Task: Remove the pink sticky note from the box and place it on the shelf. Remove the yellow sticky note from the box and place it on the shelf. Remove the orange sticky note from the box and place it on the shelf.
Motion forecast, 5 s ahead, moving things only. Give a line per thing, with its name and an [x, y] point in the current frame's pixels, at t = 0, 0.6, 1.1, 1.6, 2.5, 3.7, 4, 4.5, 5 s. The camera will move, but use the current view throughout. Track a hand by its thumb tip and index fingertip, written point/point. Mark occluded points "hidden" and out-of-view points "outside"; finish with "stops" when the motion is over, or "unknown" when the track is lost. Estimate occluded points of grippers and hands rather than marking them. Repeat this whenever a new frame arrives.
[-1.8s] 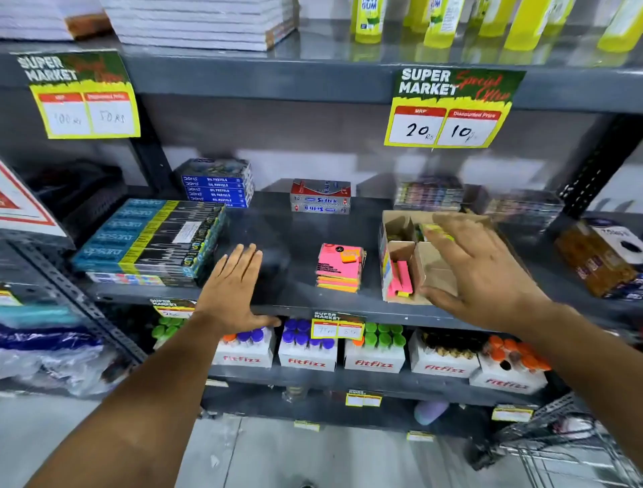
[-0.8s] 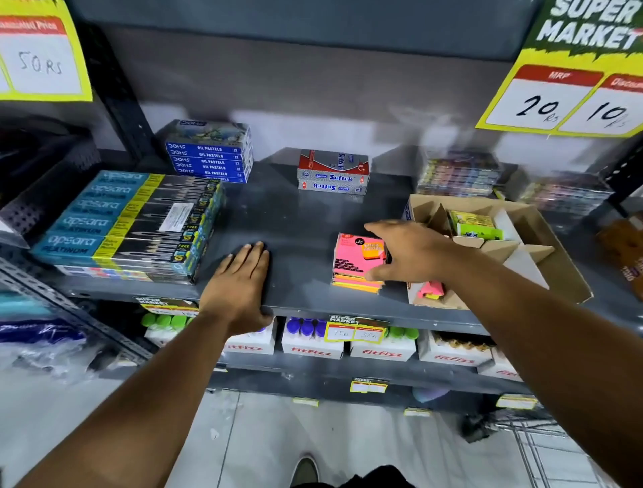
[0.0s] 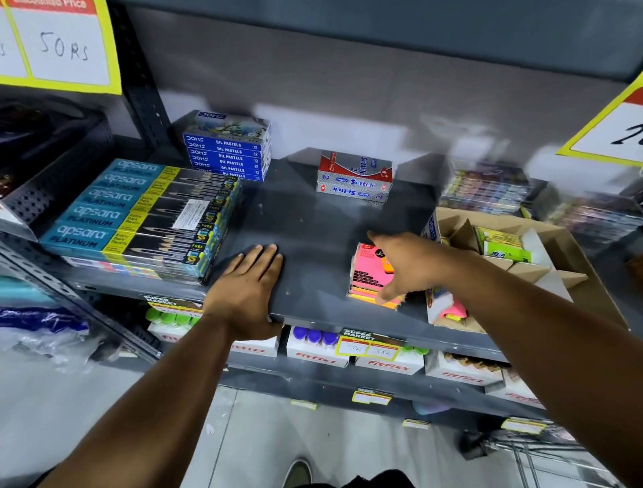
pink sticky note pad: [377, 267] [325, 241] [309, 260] stops
yellow sticky note pad: hidden [369, 279] [369, 279] [373, 271] [346, 220] stops
orange sticky note pad: hidden hidden hidden hidden [379, 278] [387, 225] [388, 233] stops
pink sticky note pad: hidden hidden hidden hidden hidden [377, 277] [377, 277] [377, 277] [368, 267]
right hand: [375, 300]/[369, 228] [323, 272]/[322, 216] [310, 288]/[308, 234] [372, 302]/[365, 236] [347, 247]/[341, 205] [390, 251]/[381, 196] [396, 253]/[384, 214] [373, 258]/[365, 215] [364, 291]/[357, 239]

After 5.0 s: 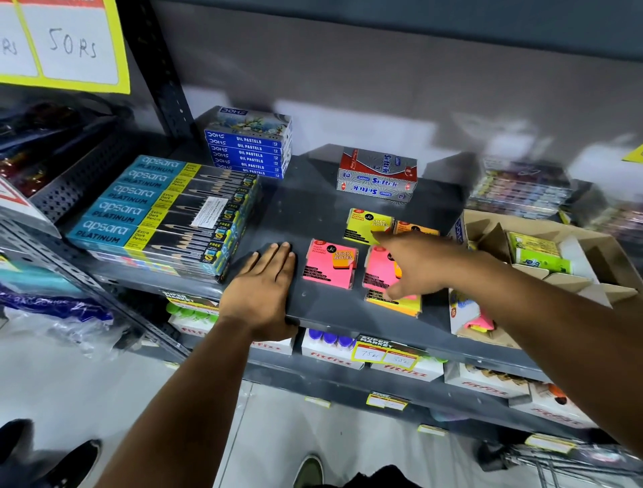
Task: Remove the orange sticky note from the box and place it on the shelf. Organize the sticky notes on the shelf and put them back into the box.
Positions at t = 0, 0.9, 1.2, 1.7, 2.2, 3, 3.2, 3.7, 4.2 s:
pink sticky note pad: [388, 271] [326, 261] stops
yellow sticky note pad: [394, 299] [394, 299] [389, 286] [378, 218] [364, 224] stops
orange sticky note pad: hidden hidden hidden [395, 287] [395, 287] [396, 276] [412, 228] [412, 239] [412, 241]
right hand: [383, 297]/[377, 241] [358, 292]/[354, 226] [389, 316]/[378, 245] [376, 245]/[374, 181] [365, 242]/[363, 191] [399, 303]/[393, 259] [414, 253]/[409, 198] [414, 263]/[408, 215] [409, 265]/[402, 210]

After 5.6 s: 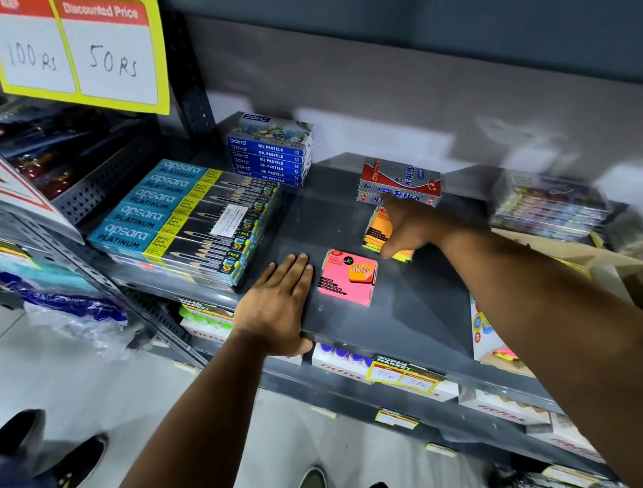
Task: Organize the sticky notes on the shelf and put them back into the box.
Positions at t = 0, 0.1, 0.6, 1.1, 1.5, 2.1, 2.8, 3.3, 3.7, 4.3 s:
yellow sticky note pad: [388, 249] [383, 244] [362, 295] hidden hidden hidden hidden hidden hidden hidden
orange sticky note pad: [387, 231] [383, 228] [340, 268] [340, 274] [340, 271] [341, 273] [496, 257] [599, 335] [566, 349] [566, 348]
right hand: [380, 257]/[379, 211] [374, 256]/[372, 201] [341, 297]/[331, 229] [341, 311]/[331, 217] [341, 303]/[338, 230] [340, 307]/[344, 258] [498, 307]/[496, 224] [606, 386]/[586, 301] [570, 394]/[557, 319] [568, 399]/[565, 312]

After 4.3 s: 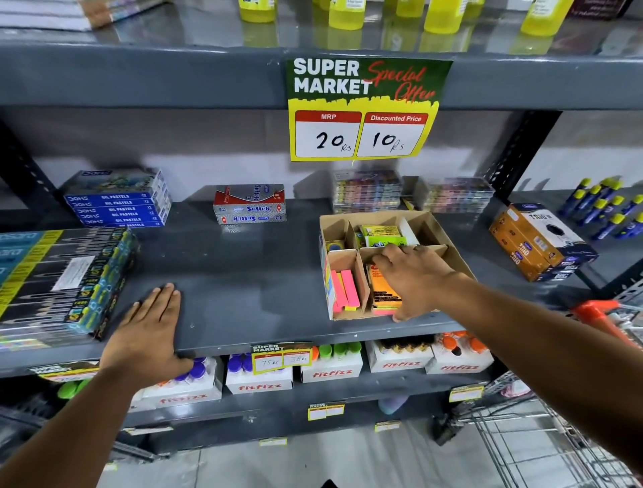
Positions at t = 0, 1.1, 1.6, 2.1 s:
left hand: [197, 358]/[175, 289] [197, 358]/[175, 287] [308, 332]/[278, 281] [428, 312]/[430, 295]
right hand: [396, 322]/[381, 261] [389, 310]/[379, 228] [411, 318]/[422, 289] [404, 330]/[400, 300]

